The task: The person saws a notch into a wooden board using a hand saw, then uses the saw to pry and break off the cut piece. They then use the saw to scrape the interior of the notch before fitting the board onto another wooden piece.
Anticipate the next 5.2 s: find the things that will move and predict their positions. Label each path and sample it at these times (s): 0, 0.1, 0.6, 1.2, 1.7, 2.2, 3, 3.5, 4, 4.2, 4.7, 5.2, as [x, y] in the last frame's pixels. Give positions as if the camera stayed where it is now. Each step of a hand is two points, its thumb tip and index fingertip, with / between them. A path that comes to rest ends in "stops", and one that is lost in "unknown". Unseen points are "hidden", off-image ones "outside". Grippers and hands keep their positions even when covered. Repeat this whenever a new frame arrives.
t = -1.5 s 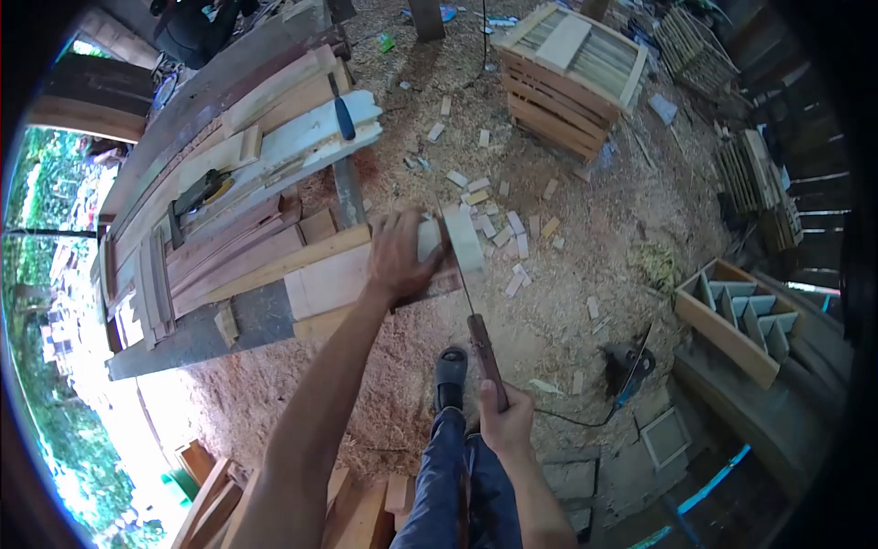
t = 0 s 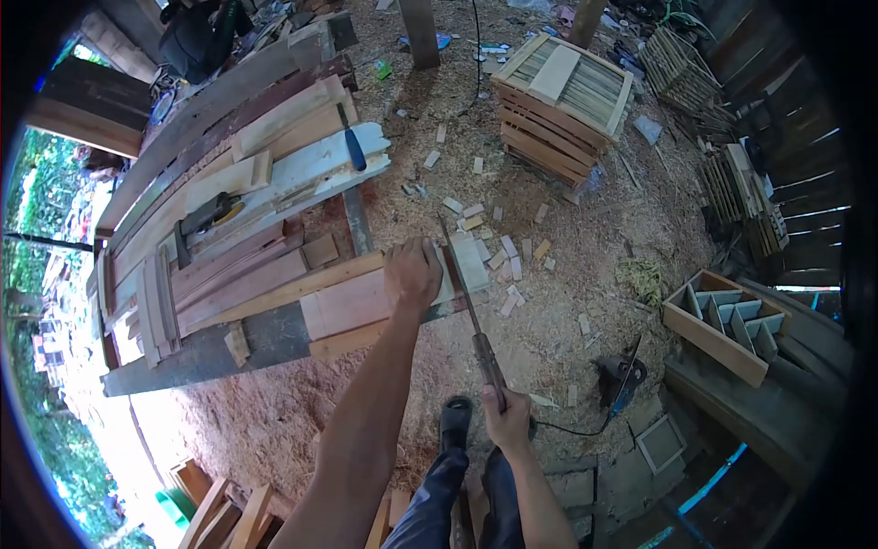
hand saw with wooden handle: [476, 327] [478, 327] [477, 323] [476, 324] [485, 360] [482, 348] [477, 307] [485, 357] [459, 263] [457, 260] [486, 356] [457, 260]
right hand: [485, 389]/[490, 402] [488, 386]/[493, 402] [491, 379]/[494, 401] [487, 382]/[488, 402] [498, 418]/[503, 440] [493, 405]/[498, 430] [488, 352]/[488, 388] [497, 413]/[498, 434] [468, 308]/[471, 341] [468, 303]/[467, 333] [494, 407]/[499, 432] [466, 303]/[468, 329]

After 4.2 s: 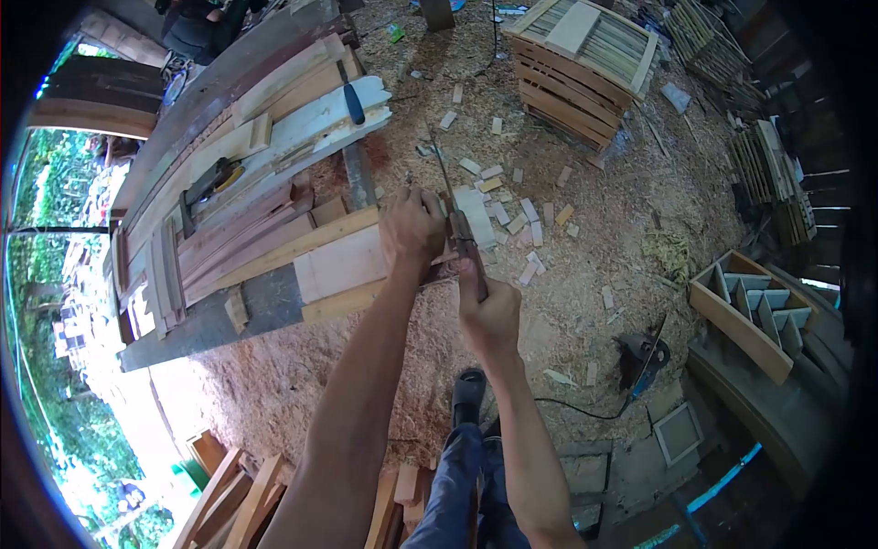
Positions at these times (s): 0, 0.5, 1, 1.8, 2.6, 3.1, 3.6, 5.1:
hand saw with wooden handle: [456, 211] [490, 325] [454, 211] [465, 241] [497, 341] [466, 228] [495, 338] [466, 229]
right hand: [467, 262]/[467, 297] [496, 386]/[501, 415] [464, 261]/[469, 292] [472, 302]/[473, 328] [509, 404]/[511, 429] [476, 273]/[477, 313] [500, 402]/[504, 426] [482, 271]/[494, 323]

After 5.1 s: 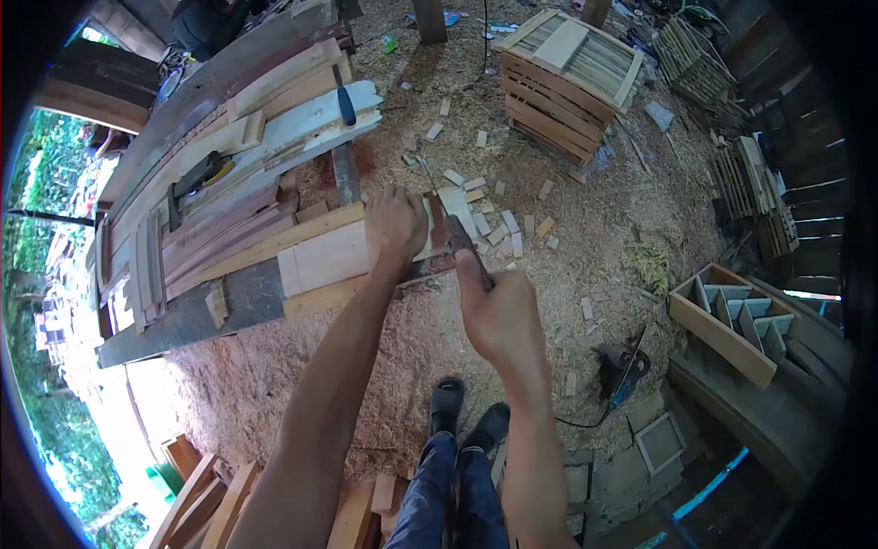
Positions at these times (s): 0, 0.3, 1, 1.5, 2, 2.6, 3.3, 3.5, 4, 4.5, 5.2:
hand saw with wooden handle: [450, 217] [448, 262] [471, 321] [476, 318] [474, 319] [434, 205] [477, 332] [473, 325] [472, 315] stops
right hand: [464, 256]/[475, 311] [458, 322]/[461, 355] [476, 380]/[480, 409] [482, 372]/[486, 389] [479, 376]/[488, 404] [436, 255]/[443, 294] [483, 390]/[485, 419] [473, 384]/[478, 408] [482, 374]/[483, 402] [470, 368]/[470, 400] [475, 370]/[476, 398]

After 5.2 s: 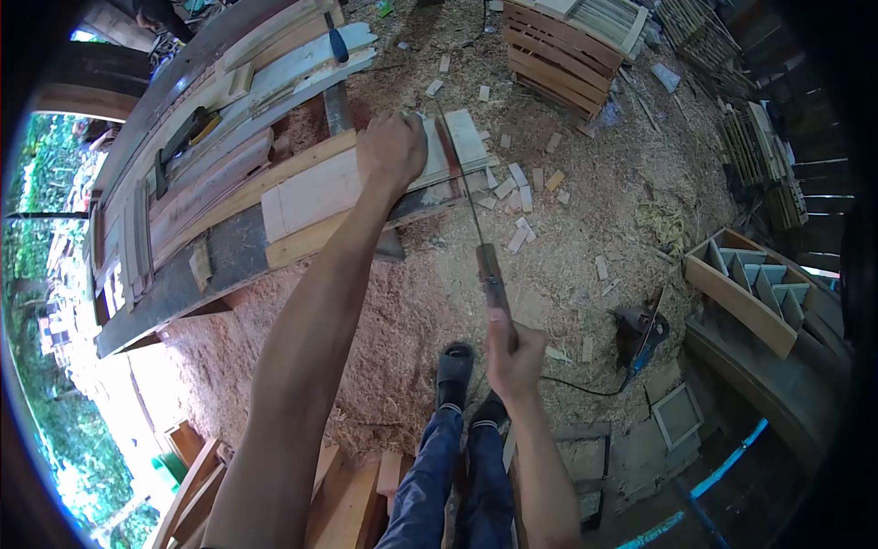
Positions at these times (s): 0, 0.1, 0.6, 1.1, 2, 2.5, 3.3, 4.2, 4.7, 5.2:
hand saw with wooden handle: [481, 240] [494, 267] [478, 241] [493, 214] [472, 205] [469, 195] [448, 130] [493, 272] [445, 120] [450, 153]
right hand: [493, 312]/[494, 351] [505, 342]/[505, 379] [486, 314]/[485, 350] [523, 276]/[529, 352] [479, 273]/[478, 318] [483, 270]/[481, 315] [458, 177]/[467, 239] [504, 345]/[505, 382] [458, 166]/[460, 212] [459, 211]/[466, 255]

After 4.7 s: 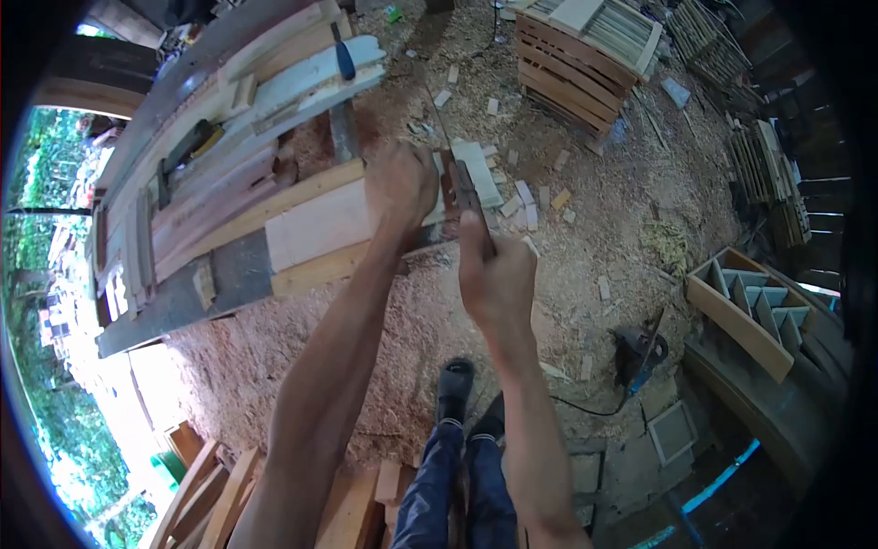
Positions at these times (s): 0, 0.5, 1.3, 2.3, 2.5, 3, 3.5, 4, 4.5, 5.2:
hand saw with wooden handle: [457, 165] [461, 201] [499, 297] [469, 212] [470, 205] [498, 308] [488, 265] [487, 268] [498, 293] [474, 221]
right hand: [469, 217]/[468, 260] [469, 264]/[473, 301] [504, 368]/[505, 404] [477, 277]/[476, 309] [480, 272]/[484, 315] [501, 380]/[505, 410] [492, 340]/[494, 375] [494, 331]/[494, 358] [514, 377]/[511, 423] [486, 289]/[486, 327]

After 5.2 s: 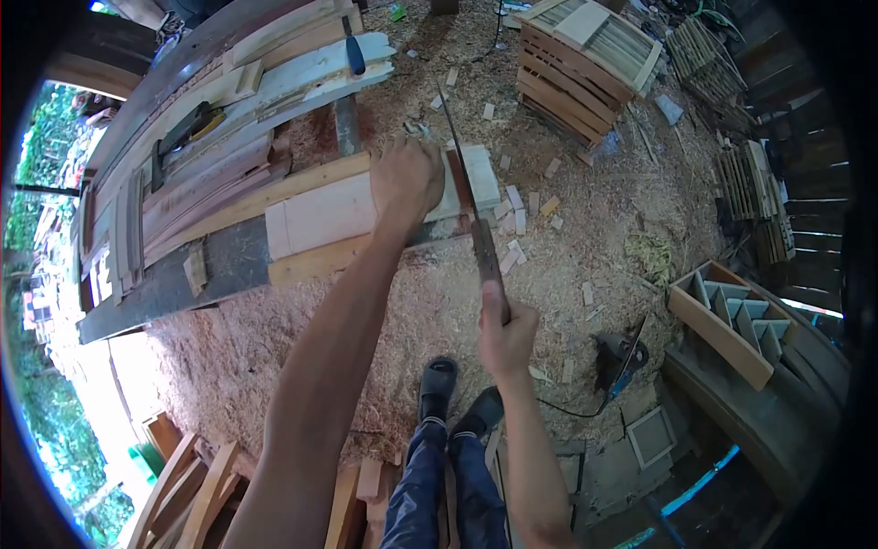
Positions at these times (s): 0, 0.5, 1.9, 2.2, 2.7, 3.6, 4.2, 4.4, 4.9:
hand saw with wooden handle: [477, 220] [494, 277] [489, 263] [486, 266] [485, 261] [508, 151] [543, 140] [492, 170] [467, 151]
right hand: [486, 285]/[484, 322] [508, 351]/[504, 397] [502, 329]/[498, 366] [488, 327]/[489, 357] [492, 330]/[497, 364] [551, 215]/[558, 292] [567, 215]/[565, 272] [518, 235]/[517, 278] [476, 211]/[478, 262]

